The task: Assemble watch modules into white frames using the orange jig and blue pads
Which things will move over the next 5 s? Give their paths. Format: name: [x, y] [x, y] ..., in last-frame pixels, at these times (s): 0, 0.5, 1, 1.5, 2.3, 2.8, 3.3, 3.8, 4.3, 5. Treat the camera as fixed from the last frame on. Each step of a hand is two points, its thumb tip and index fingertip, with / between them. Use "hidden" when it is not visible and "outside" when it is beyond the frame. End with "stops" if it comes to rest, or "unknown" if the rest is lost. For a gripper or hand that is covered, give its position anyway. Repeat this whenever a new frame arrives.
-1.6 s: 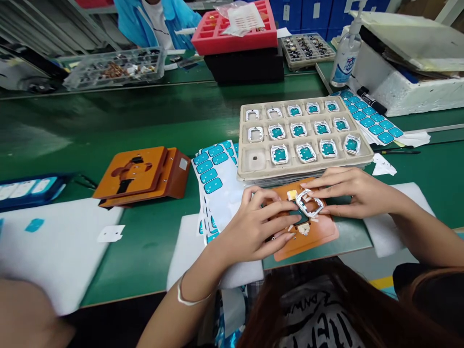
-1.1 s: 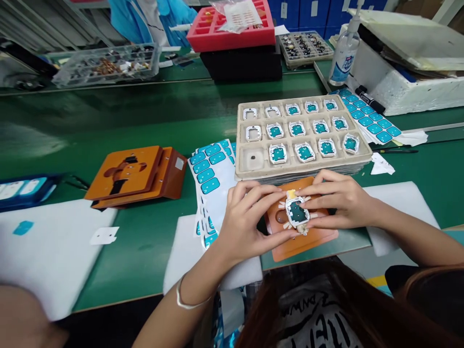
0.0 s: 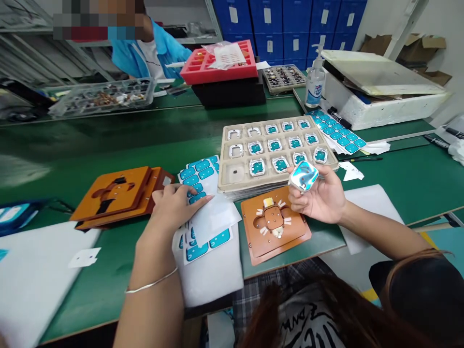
white watch frame: [303, 177] [310, 190] [288, 182] [288, 186] [269, 227] [272, 231] [274, 229] [275, 228] [271, 229] [275, 227]
blue adhesive pad: [304, 176] [311, 190] [288, 182] [287, 187] [269, 228] [272, 234] [274, 231] [274, 233] [271, 234] [276, 230]
blue adhesive pad: [197, 197] [201, 203] [204, 200] [275, 215] hidden hidden hidden hidden hidden [270, 218]
left hand: [211, 194]/[197, 197] [220, 201]/[196, 205] [211, 199]/[205, 195] [259, 228]/[278, 227] [265, 234]/[263, 218] [265, 236]/[264, 225] [267, 236]/[265, 224] [267, 237]/[265, 227] [260, 236]/[259, 234] [265, 237]/[266, 228]
right hand: [310, 164]/[288, 174] [303, 171]/[294, 194] [297, 178]/[277, 171] [282, 190]/[274, 171] [277, 230]/[251, 211] [281, 232]/[250, 220] [275, 235]/[253, 221] [272, 237]/[259, 217] [281, 229]/[260, 225] [272, 237]/[265, 226]

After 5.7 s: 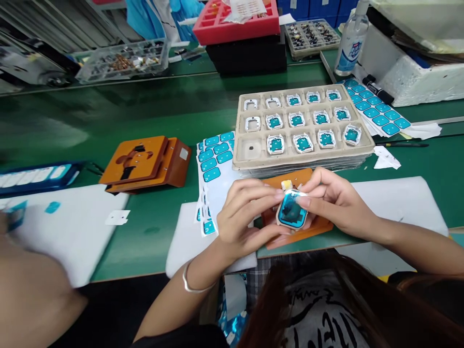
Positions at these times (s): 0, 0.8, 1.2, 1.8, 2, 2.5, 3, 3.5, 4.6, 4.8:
white watch frame: [293, 210] [286, 207] [285, 207] [287, 209] [288, 207] [279, 143] [250, 148] stops
white watch frame: [252, 124] [252, 124] [252, 124] [252, 124] [252, 124] [252, 124] [252, 124] [250, 115] [303, 190] [291, 199]
blue adhesive pad: [293, 210] [286, 206] [285, 207] [287, 209] [288, 207] [277, 143] [250, 148] stops
left hand: [292, 231]/[287, 200] [273, 226]/[278, 198] [277, 226]/[282, 199] [282, 230]/[285, 229] [281, 228]/[284, 227] [249, 168]/[246, 158] [270, 204]/[266, 203] [292, 234]/[301, 212] [281, 219]/[283, 192] [291, 220]/[279, 184]
right hand: [297, 203]/[308, 197] [300, 211]/[285, 194] [299, 209]/[280, 187] [297, 194]/[281, 190] [300, 198]/[283, 188] [278, 134]/[277, 129] [245, 127]/[242, 118] [248, 126]/[243, 112] [309, 206]/[305, 191] [299, 218]/[297, 199]

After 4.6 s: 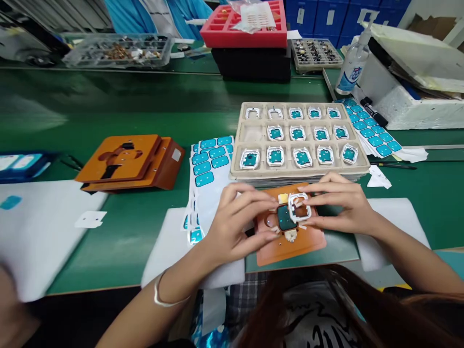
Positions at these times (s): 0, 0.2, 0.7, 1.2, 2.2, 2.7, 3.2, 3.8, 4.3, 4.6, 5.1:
white watch frame: [299, 207] [287, 215] [286, 218] [291, 222] [286, 227] [284, 229] [285, 235] [284, 199] [252, 131] stops
blue adhesive pad: [286, 217] [287, 216] [287, 218] [289, 221] [287, 227] [284, 229] [288, 233] [286, 198] [262, 152] [252, 134] [252, 134]
left hand: [276, 237]/[280, 208] [286, 237]/[277, 200] [285, 231]/[281, 207] [296, 257]/[299, 196] [294, 242]/[296, 239] [290, 240]/[282, 232] [299, 259]/[287, 228] [232, 182]/[223, 161] [223, 183]/[211, 173] [222, 186]/[207, 174] [210, 184]/[208, 175]
right hand: [305, 223]/[302, 208] [294, 235]/[293, 215] [293, 234]/[293, 218] [295, 249]/[293, 203] [302, 235]/[286, 217] [294, 237]/[278, 215] [297, 218]/[272, 214] [293, 199]/[286, 180] [251, 126]/[254, 129] [253, 118]/[248, 105] [250, 119]/[243, 112]

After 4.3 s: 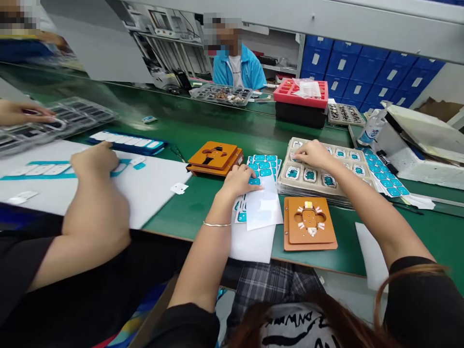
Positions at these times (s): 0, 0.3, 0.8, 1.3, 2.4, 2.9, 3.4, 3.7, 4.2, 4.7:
white watch frame: [297, 145] [296, 144] [303, 145] [323, 207] [321, 209] [310, 216] [314, 217] [336, 210] [323, 214] [322, 210]
blue adhesive pad: [302, 170] [295, 158] stops
blue adhesive pad: [254, 181] [254, 182] [254, 181] [309, 219] [310, 219] [309, 217] [310, 219] [334, 211] [319, 216] [320, 211]
left hand: [262, 188]/[255, 179] [260, 190]/[252, 179] [255, 186]/[257, 179] [300, 220]/[313, 226] [303, 233]/[310, 220] [307, 231]/[312, 205] [313, 239]/[321, 203] [310, 231]/[318, 193] [309, 230]/[317, 215] [307, 221]/[312, 212]
right hand: [295, 153]/[295, 155] [296, 149]/[294, 141] [300, 149]/[296, 145] [325, 220]/[321, 216] [324, 220]/[320, 212] [315, 227]/[313, 221] [313, 232]/[314, 209] [344, 223]/[323, 200] [326, 232]/[318, 201] [328, 224]/[317, 199]

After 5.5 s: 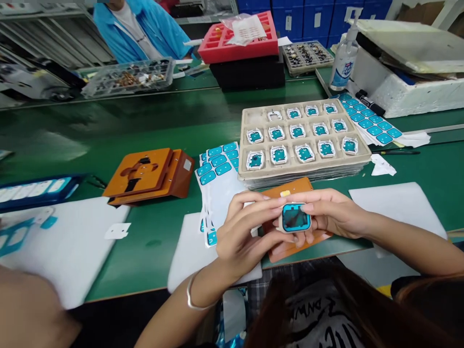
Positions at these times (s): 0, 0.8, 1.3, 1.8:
white watch frame: [294, 217] [295, 225] [296, 227] [288, 220]
blue adhesive pad: [296, 217] [296, 225] [297, 227] [289, 220]
left hand: [293, 235]/[284, 210] [287, 240]/[280, 230] [287, 236]/[283, 235] [280, 237]/[274, 228]
right hand: [299, 213]/[274, 205] [290, 216]/[272, 212] [291, 216]/[271, 213] [298, 219]/[280, 201]

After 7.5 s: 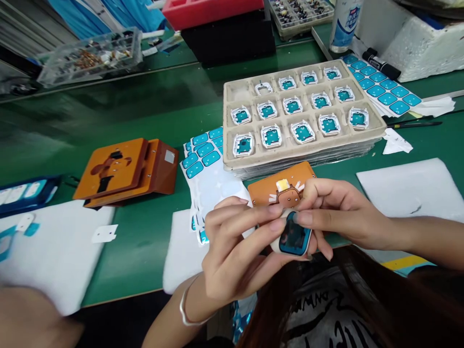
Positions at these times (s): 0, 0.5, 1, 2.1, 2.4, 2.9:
white watch frame: [293, 234] [304, 246] [285, 217] [243, 76] [235, 52] [238, 86]
blue adhesive pad: [295, 235] [306, 248] [285, 219] hidden hidden [238, 86]
left hand: [296, 247]/[283, 227] [307, 271]/[303, 221] [285, 258]/[277, 195] [216, 168]/[195, 158] [213, 165]/[195, 156] [212, 165]/[203, 151]
right hand: [293, 217]/[308, 220] [291, 256]/[307, 224] [299, 240]/[282, 211] [241, 92]/[239, 85] [228, 52]/[239, 65] [265, 95]/[261, 95]

